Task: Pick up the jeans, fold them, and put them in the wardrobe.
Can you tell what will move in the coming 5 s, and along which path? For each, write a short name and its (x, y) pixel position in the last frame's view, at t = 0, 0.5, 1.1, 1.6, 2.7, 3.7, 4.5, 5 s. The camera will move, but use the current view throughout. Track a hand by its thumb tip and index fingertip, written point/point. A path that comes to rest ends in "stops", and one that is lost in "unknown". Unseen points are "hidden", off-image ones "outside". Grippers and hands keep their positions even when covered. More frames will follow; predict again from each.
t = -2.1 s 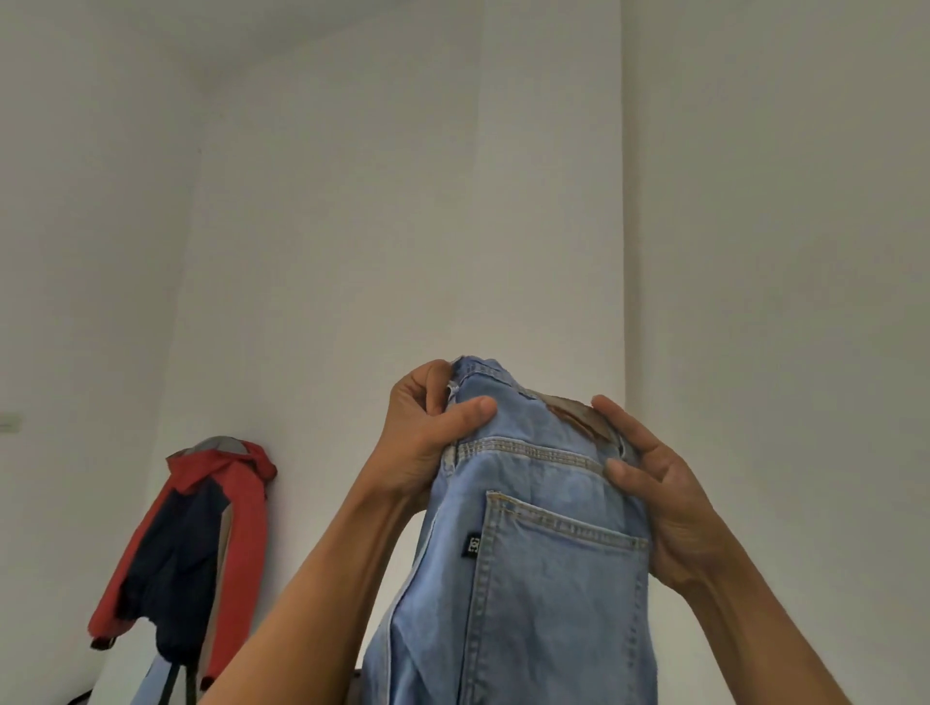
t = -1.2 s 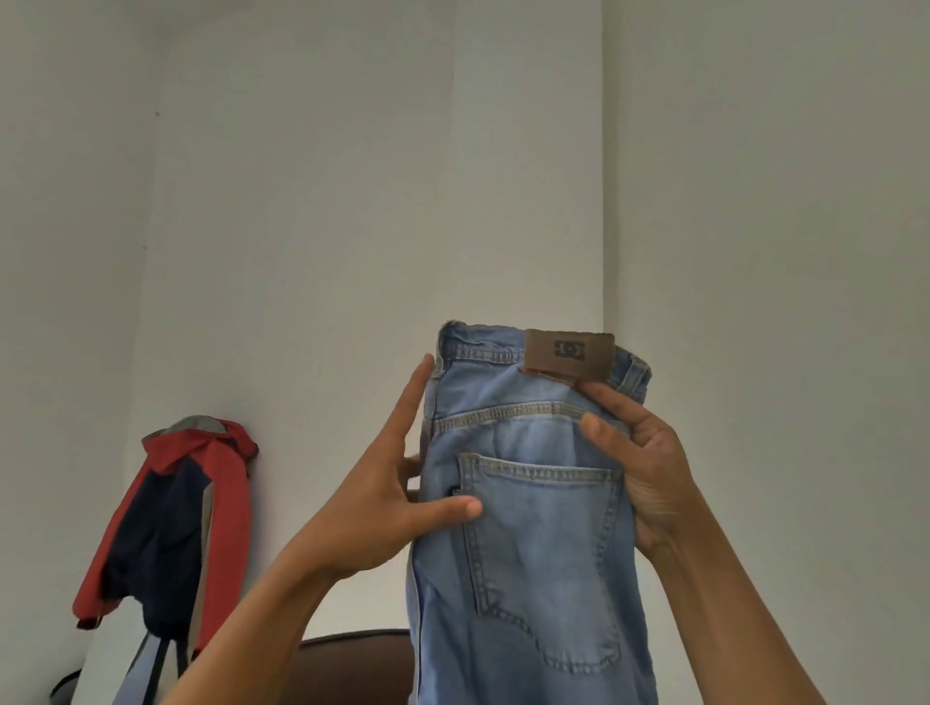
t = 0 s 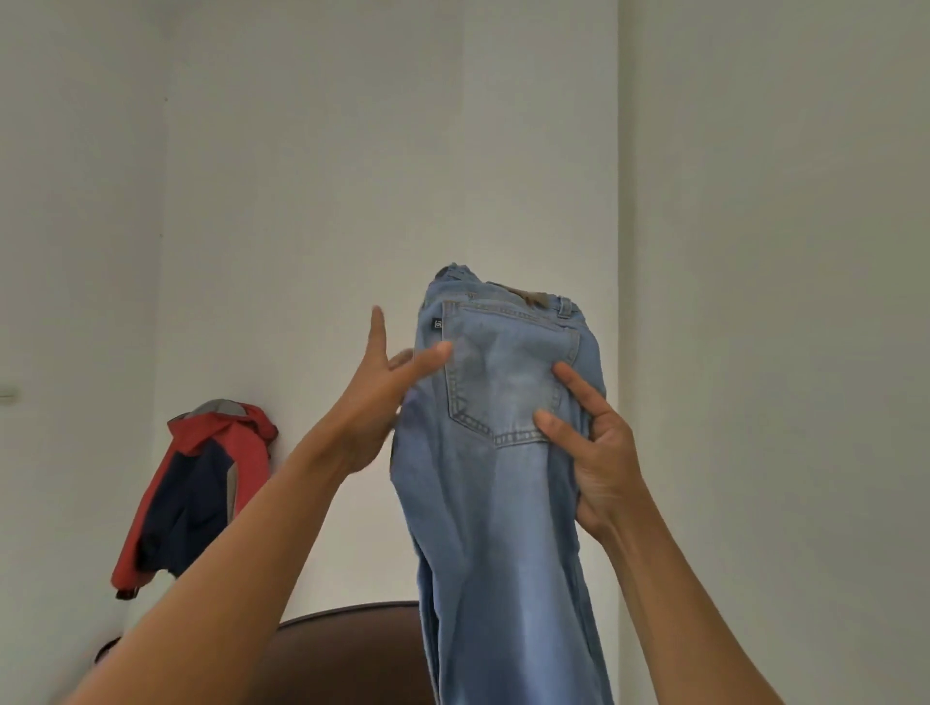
light blue jeans: (503, 494) (532, 581) (462, 564) (478, 586) (474, 565) (461, 485) (493, 471) (471, 563)
left hand: (458, 354)/(390, 307) (452, 437)/(418, 395) (424, 455)/(366, 400) (439, 480)/(404, 403) (425, 441)/(419, 403) (455, 319)/(441, 269) (475, 512)/(382, 372) (417, 468)/(345, 393)
right hand: (536, 418)/(548, 369) (563, 464)/(572, 418) (514, 471)/(567, 407) (530, 444)/(567, 392) (543, 414)/(542, 389) (521, 492)/(513, 456) (516, 448)/(550, 385) (519, 452)/(548, 393)

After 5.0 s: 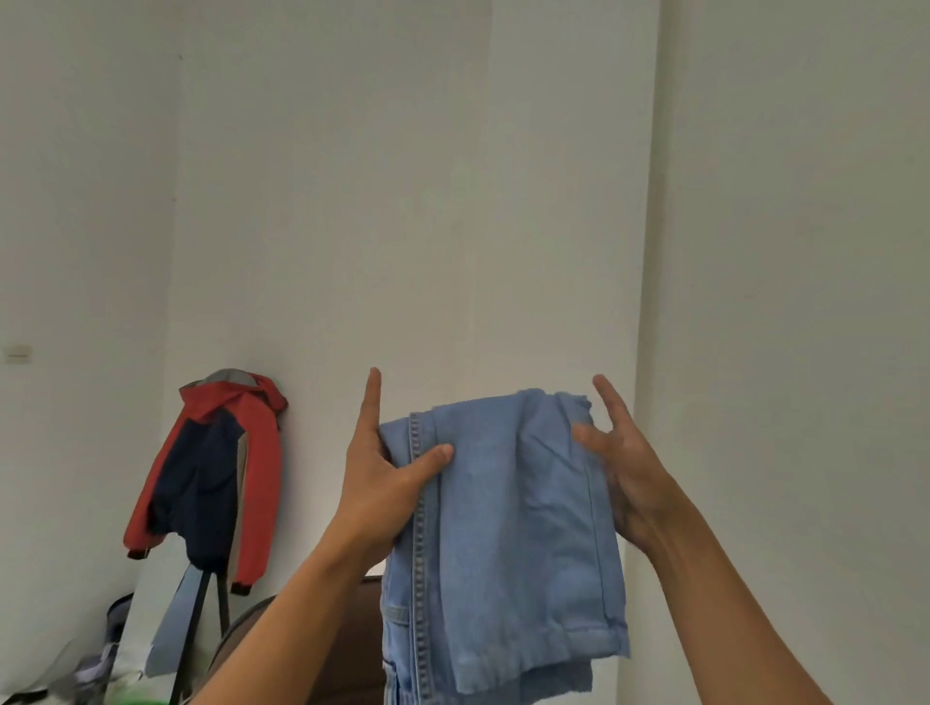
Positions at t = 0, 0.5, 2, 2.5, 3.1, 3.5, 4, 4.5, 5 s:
light blue jeans: (501, 545) (493, 569) hidden hidden hidden hidden hidden hidden hidden
left hand: (447, 447)/(375, 366) (437, 507)/(406, 397) unknown
right hand: (555, 434)/(583, 376) (549, 472)/(565, 430) unknown

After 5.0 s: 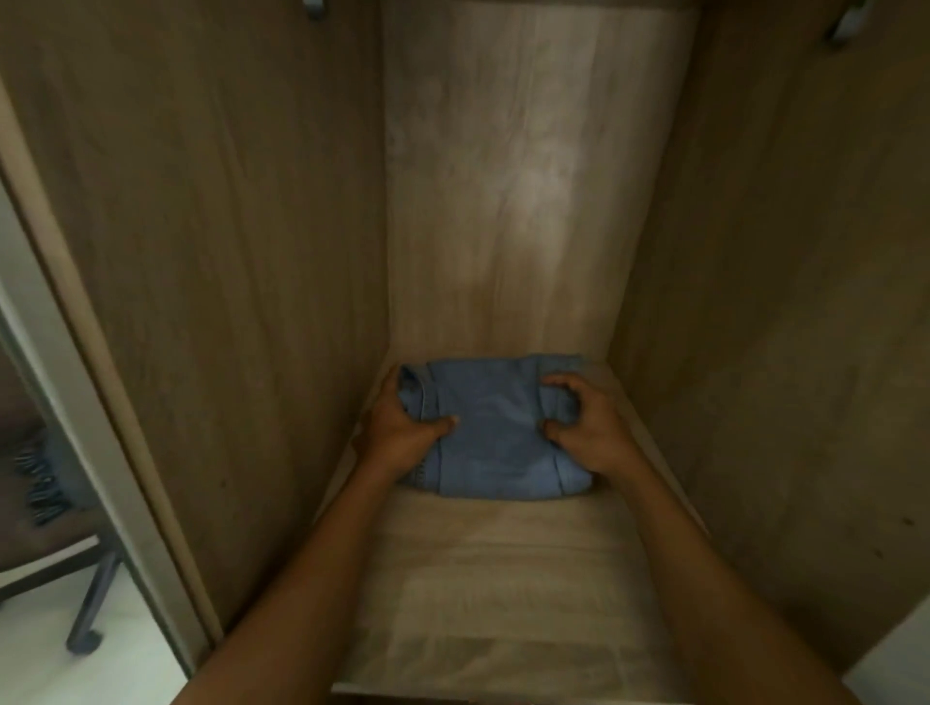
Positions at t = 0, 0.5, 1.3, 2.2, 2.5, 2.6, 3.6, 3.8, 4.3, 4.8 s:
light blue jeans: (494, 427) (504, 360) (497, 392) (495, 353) (493, 367) (493, 372) (488, 366) (489, 367) (498, 398) (498, 398)
left hand: (461, 417)/(412, 367) (462, 321)/(420, 270) (481, 421)/(474, 413) (465, 380)/(473, 367) (499, 411)/(482, 386) (490, 406)/(478, 383) (480, 397)/(468, 394) (480, 425)/(460, 386) (476, 656)/(427, 577) unknown
right hand: (543, 422)/(539, 382) (550, 338)/(549, 306) (517, 455)/(512, 386) (536, 395)/(511, 363) (510, 408)/(515, 383) (509, 400)/(515, 387) (507, 396)/(514, 392) (512, 420)/(518, 385) (544, 616)/(536, 556) outside

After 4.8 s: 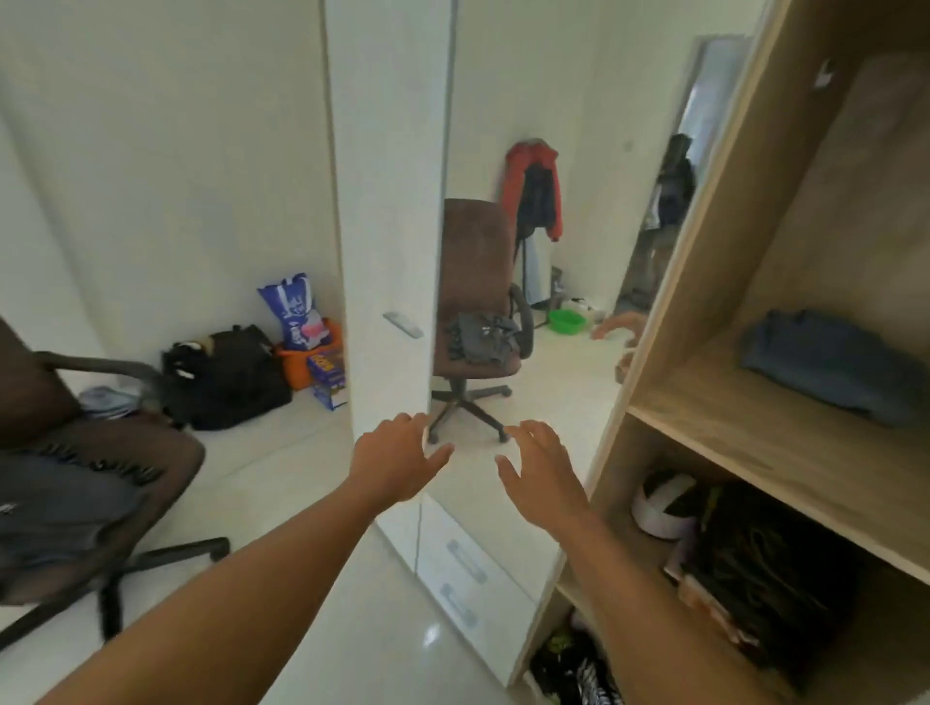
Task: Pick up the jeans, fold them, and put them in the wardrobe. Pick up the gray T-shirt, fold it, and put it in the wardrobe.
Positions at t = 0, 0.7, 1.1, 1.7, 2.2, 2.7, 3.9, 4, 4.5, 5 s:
gray Indonesia T-shirt: (55, 501) (55, 501) (55, 501) (55, 501) (55, 501) (26, 515) outside outside outside outside
left hand: (456, 441)/(430, 418) outside outside outside outside outside outside outside outside outside
right hand: (499, 450)/(507, 425) (41, 496)/(48, 472) outside (10, 425)/(6, 421) outside outside outside outside outside outside

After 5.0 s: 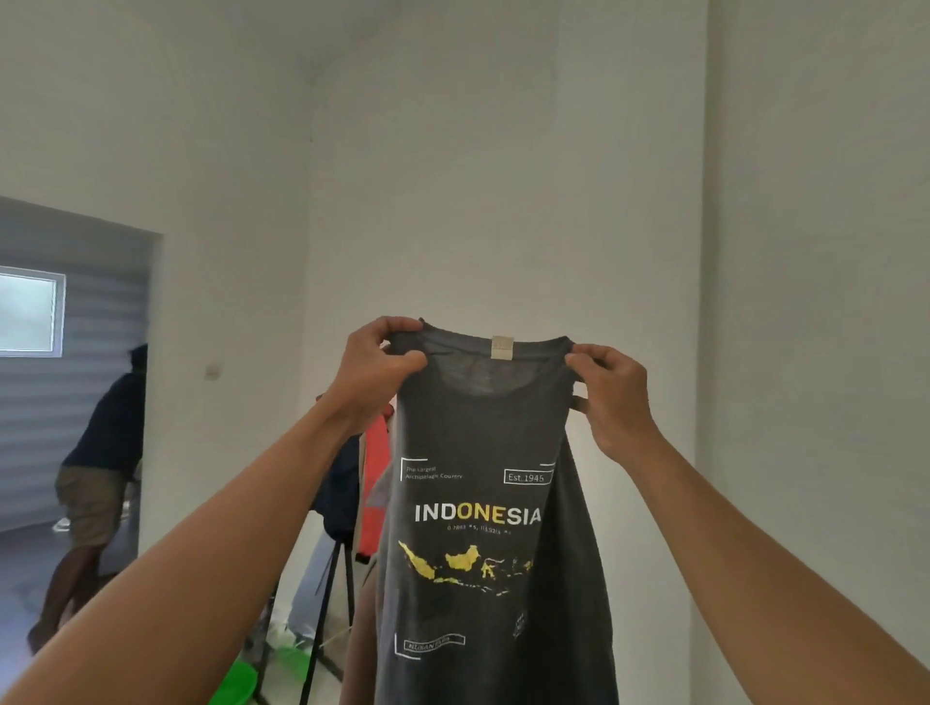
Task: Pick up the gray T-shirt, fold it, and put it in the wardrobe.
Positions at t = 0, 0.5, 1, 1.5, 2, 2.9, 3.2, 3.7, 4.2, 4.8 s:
gray Indonesia T-shirt: (482, 545) (498, 532) (490, 605) (463, 683) (436, 696) outside outside outside outside outside
left hand: (419, 360)/(425, 329) (434, 356)/(417, 333) (439, 400)/(456, 374) (440, 494)/(445, 502) (423, 556)/(432, 567) outside outside outside outside outside
right hand: (567, 358)/(563, 354) (546, 358)/(562, 336) (537, 406)/(522, 386) (518, 488)/(500, 508) (494, 552)/(476, 580) outside outside outside outside outside

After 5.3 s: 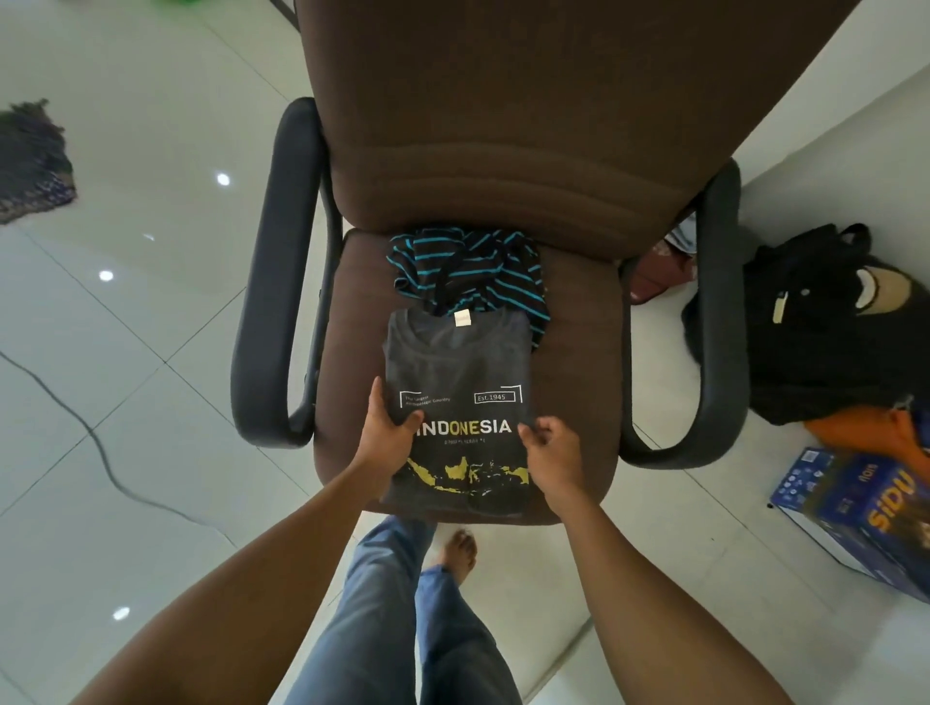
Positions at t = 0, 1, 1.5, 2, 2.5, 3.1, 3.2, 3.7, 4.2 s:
gray Indonesia T-shirt: (459, 414) (481, 461) (507, 657) outside outside hidden hidden hidden hidden
left hand: (424, 411)/(380, 380) (449, 449)/(440, 415) (481, 637)/(469, 532) outside outside unknown
right hand: (520, 426)/(525, 426) (534, 458)/(521, 414) (581, 661)/(595, 576) outside outside unknown

